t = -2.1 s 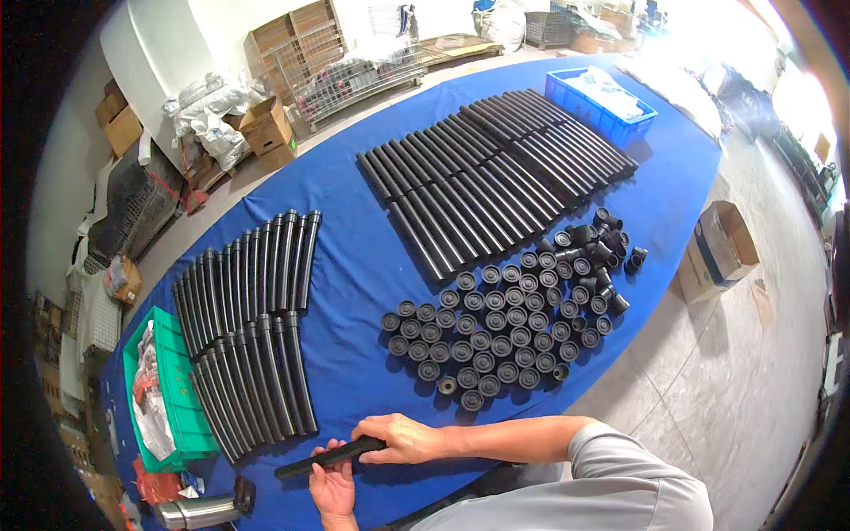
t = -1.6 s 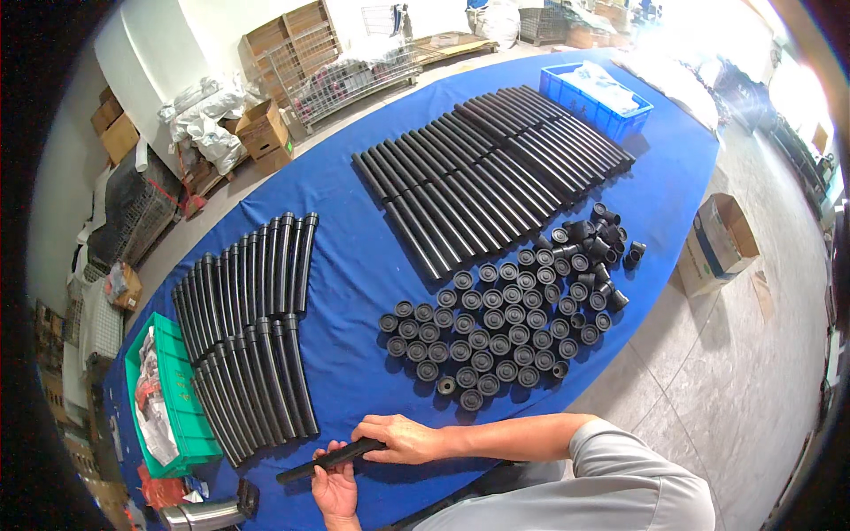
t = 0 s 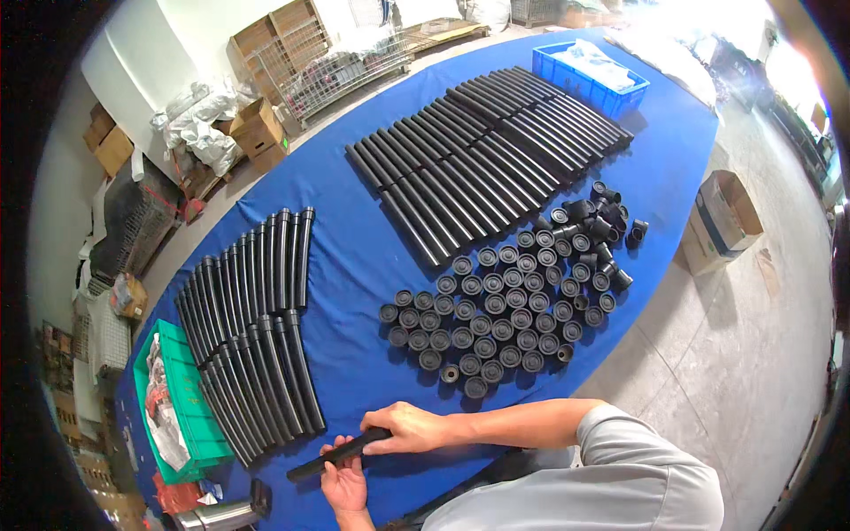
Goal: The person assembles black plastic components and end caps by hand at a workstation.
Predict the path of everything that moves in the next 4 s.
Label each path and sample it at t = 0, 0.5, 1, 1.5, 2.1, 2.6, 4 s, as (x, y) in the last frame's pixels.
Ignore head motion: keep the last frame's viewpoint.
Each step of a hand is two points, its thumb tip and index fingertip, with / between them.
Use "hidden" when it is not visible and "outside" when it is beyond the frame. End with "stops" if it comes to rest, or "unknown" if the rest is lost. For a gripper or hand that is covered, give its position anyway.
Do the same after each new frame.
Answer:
black plastic tube with end cap: (340, 453) (339, 451) (339, 452) (340, 455) (350, 462) (362, 465) (214, 300)
left hand: (325, 463)/(325, 445) (324, 464)/(326, 445) (318, 464)/(321, 445) (321, 467)/(325, 448) (346, 480)/(334, 459) (362, 485)/(348, 465) (228, 297)/(212, 292)

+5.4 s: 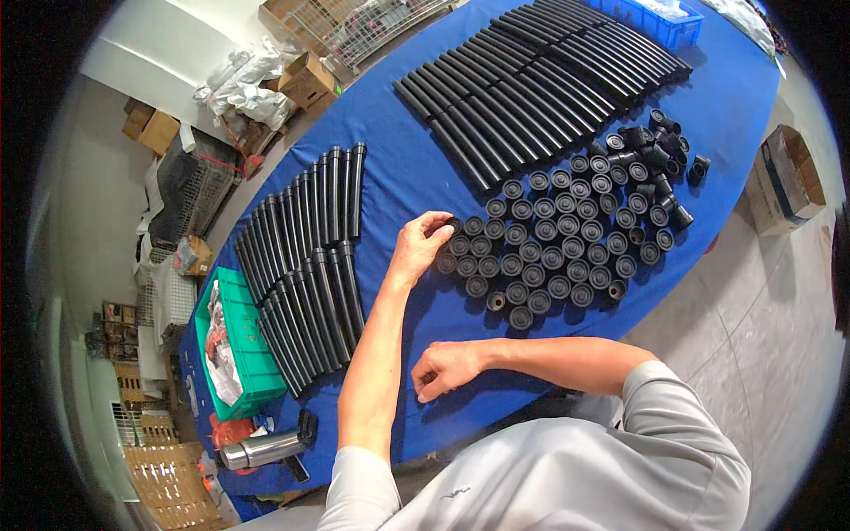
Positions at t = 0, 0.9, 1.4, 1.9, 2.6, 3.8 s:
left hand: (451, 227)/(453, 217) (411, 235)/(408, 229) (417, 233)/(412, 227) (421, 230)/(417, 225) (416, 237)/(411, 232) (416, 239)/(409, 236)
right hand: (423, 400)/(428, 394) (427, 403)/(432, 398) (466, 410)/(465, 398) (485, 198)/(491, 186) (625, 56)/(634, 65) (647, 65)/(651, 76)

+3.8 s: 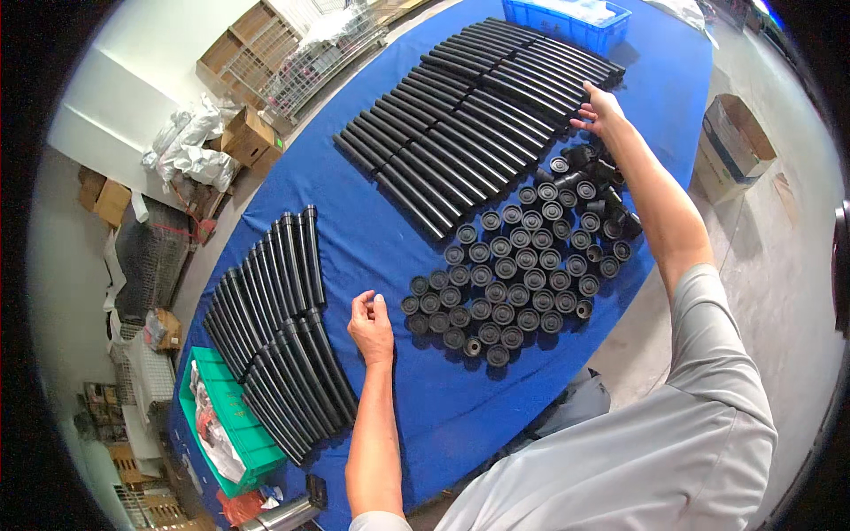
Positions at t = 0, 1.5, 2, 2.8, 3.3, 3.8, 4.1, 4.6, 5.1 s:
bunch of four black plastic tubes: (538, 88) (538, 88) (534, 87) (533, 89) (543, 68) (470, 305) (444, 412) (432, 401) (421, 402)
left hand: (380, 295)/(373, 292) (378, 296)/(372, 294) (378, 298)/(372, 295) (381, 296)/(374, 294) (387, 286)/(381, 286) (363, 300)/(379, 294) (360, 393)/(367, 373) (464, 406)/(412, 375) (452, 409)/(413, 378)
right hand: (580, 77)/(584, 86) (578, 84)/(569, 89) (578, 81)/(564, 84) (572, 81)/(570, 80) (591, 59)/(586, 60) (463, 206)/(462, 218) (392, 361)/(404, 368) (379, 362)/(390, 358) (365, 338)/(374, 332)

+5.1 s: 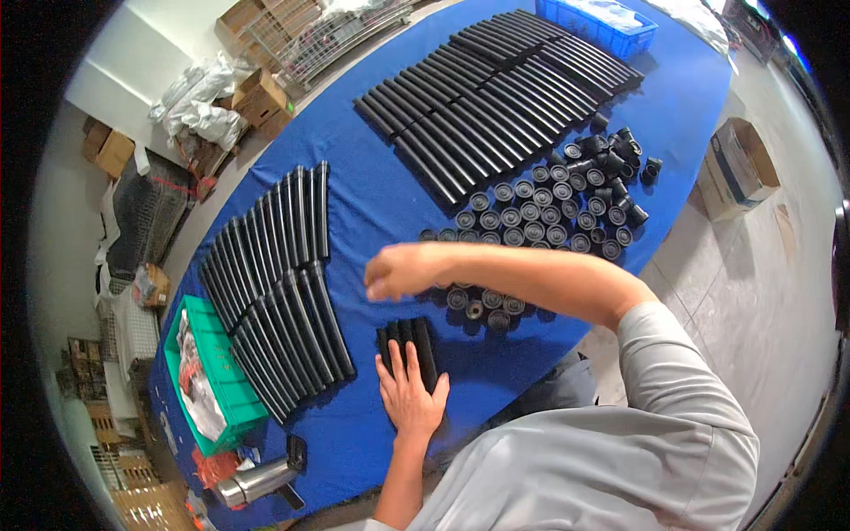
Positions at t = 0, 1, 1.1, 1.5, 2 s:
bunch of four black plastic tubes: (413, 369) (413, 392) (415, 392) (415, 395) (419, 388)
left hand: (444, 378)/(409, 342) (445, 397)/(410, 359) (446, 397)/(411, 359) (447, 399)/(411, 364) (451, 393)/(416, 359)
right hand: (369, 294)/(376, 291) (535, 39)/(530, 56) (535, 38)/(530, 55) (529, 38)/(526, 54) (532, 34)/(532, 43)

